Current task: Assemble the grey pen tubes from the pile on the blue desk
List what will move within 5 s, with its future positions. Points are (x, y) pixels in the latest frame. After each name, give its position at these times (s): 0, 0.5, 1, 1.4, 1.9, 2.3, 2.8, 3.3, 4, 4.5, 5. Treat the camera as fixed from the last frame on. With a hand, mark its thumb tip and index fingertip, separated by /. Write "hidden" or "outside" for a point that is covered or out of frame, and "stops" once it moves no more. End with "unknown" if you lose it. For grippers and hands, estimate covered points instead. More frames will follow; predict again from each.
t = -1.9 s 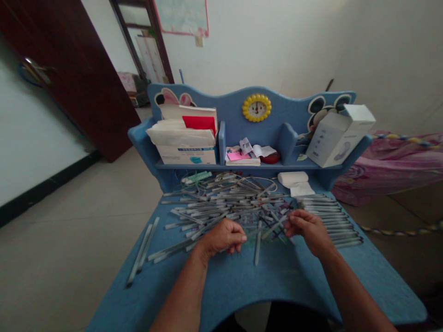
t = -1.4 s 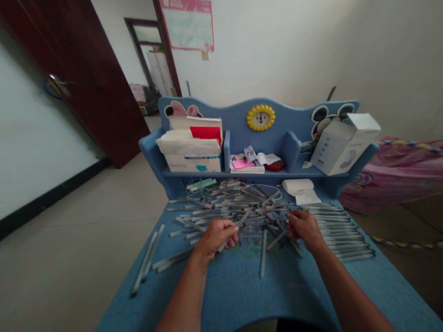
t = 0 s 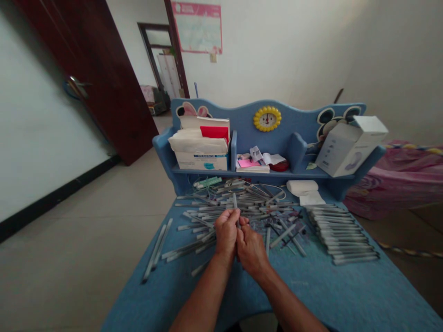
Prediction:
grey pen tube: (236, 213) (241, 219) (253, 229) (254, 231) (259, 225) (261, 230) stops
grey pen tube: hidden hidden hidden hidden hidden hidden (221, 254) (240, 255) (260, 243) (259, 236) (256, 236)
left hand: (241, 209)/(240, 216) (242, 210)/(241, 218) (252, 207)/(255, 215) (234, 199)/(239, 212) (259, 225)/(258, 233) (259, 233)/(257, 235) (222, 259)/(224, 256) (240, 261)/(242, 264) (265, 246)/(268, 250) (260, 240)/(264, 245) (256, 239)/(259, 246)
right hand: (240, 229)/(234, 223) (243, 231)/(237, 227) (253, 239)/(252, 258) (249, 256)/(252, 278) (278, 229)/(279, 232) (281, 225)/(284, 227) (273, 239)/(273, 242) (263, 242)/(270, 258) (280, 234)/(286, 252) (277, 233)/(278, 242) (273, 229)/(275, 242)

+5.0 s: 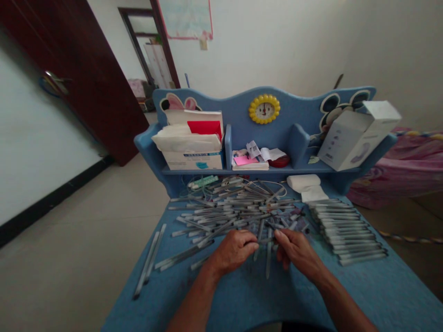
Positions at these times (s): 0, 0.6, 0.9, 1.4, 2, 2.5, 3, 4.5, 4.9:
grey pen tube: (256, 243) (256, 244) (256, 244) (256, 245) (256, 244) (224, 230) (246, 229) (264, 261) (263, 260)
left hand: (257, 246)/(260, 253) (258, 248)/(261, 255) (258, 248)/(260, 256) (258, 248)/(259, 258) (257, 248)/(258, 257) (233, 229)/(234, 232) (246, 224)/(245, 220) (250, 238)/(248, 247) (248, 247)/(246, 246)
right hand: (275, 235)/(277, 249) (274, 239)/(276, 245) (275, 237)/(279, 251) (276, 245)/(278, 241) (276, 237)/(277, 244) (295, 224)/(299, 229) (271, 237)/(269, 240) (270, 239)/(271, 244) (279, 229)/(280, 229)

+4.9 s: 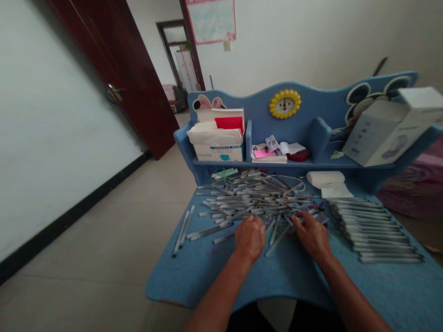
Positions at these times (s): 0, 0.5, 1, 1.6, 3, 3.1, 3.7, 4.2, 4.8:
grey pen tube: (226, 238) (232, 236) (254, 252) (255, 256) (260, 234) (261, 234) (260, 233) stops
left hand: (262, 228)/(261, 228) (244, 233)/(245, 235) (266, 247)/(267, 245) (269, 251)/(264, 257) (275, 234)/(269, 238) (274, 233)/(269, 238) (272, 232)/(268, 236) stops
right hand: (293, 217)/(294, 218) (292, 227)/(289, 227) (280, 225)/(289, 244) (278, 226)/(289, 245) (285, 216)/(290, 229) (284, 217)/(290, 229) (284, 212)/(289, 226) (280, 213)/(286, 224) (282, 215)/(282, 218)

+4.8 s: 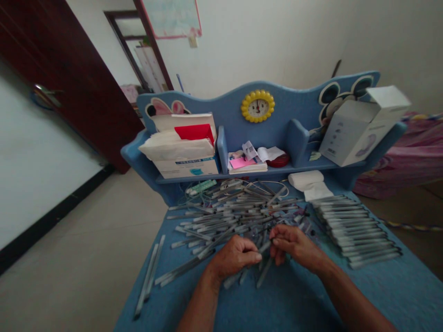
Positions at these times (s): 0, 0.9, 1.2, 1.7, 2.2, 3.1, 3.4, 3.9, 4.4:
grey pen tube: (248, 264) (242, 261) (226, 251) (241, 230) (234, 229) (246, 243) (255, 248) hidden hidden
left hand: (261, 260)/(257, 267) (254, 258)/(251, 265) (239, 242)/(235, 249) (242, 224)/(245, 231) (235, 220)/(237, 224) (251, 244)/(250, 250) (258, 248)/(255, 247) (248, 227)/(250, 228) (251, 225)/(253, 224)
right hand: (271, 240)/(271, 241) (281, 225)/(285, 232) (295, 215)/(298, 220) (250, 249)/(253, 259) (234, 244)/(232, 256) (276, 234)/(275, 239) (282, 224)/(283, 223) (286, 234)/(283, 235) (286, 243)/(280, 249)

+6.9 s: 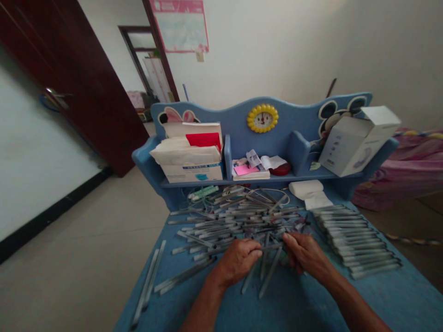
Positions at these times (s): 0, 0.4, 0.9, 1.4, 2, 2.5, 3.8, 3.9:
grey pen tube: (258, 249) (257, 248) (256, 250) (257, 244) (247, 232) (242, 236) (233, 208) (241, 212)
left hand: (260, 254)/(263, 262) (259, 253)/(261, 262) (258, 255)/(259, 265) (256, 250)/(259, 256) (251, 231)/(251, 229) (243, 228)/(244, 225) (236, 203)/(239, 212) (246, 210)/(247, 217)
right hand: (282, 237)/(287, 253) (282, 238)/(288, 252) (281, 240)/(284, 249) (285, 237)/(286, 239) (262, 248)/(264, 259) (245, 258)/(253, 271) unknown

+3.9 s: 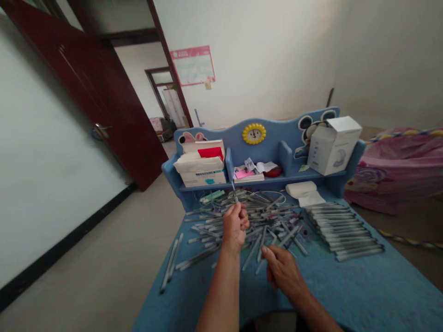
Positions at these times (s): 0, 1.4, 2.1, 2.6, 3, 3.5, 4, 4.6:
grey pen tube: (237, 202) (251, 249) (253, 251) (253, 251) (253, 251) hidden hidden hidden
grey pen tube: hidden hidden hidden hidden (243, 237) (248, 245) (256, 228) (251, 221)
left hand: (240, 199)/(242, 206) (251, 248)/(248, 258) (241, 234)/(244, 232) (243, 236)/(245, 238) (241, 243)/(243, 245) (247, 253)/(247, 256) (255, 244)/(257, 249) (249, 213)/(250, 213)
right hand: (263, 249)/(265, 265) (285, 214)/(287, 222) (284, 218)/(284, 219) (276, 236)/(275, 241) (276, 245)/(275, 251) (264, 243)/(263, 245) (279, 228)/(279, 240) (261, 241)/(262, 250)

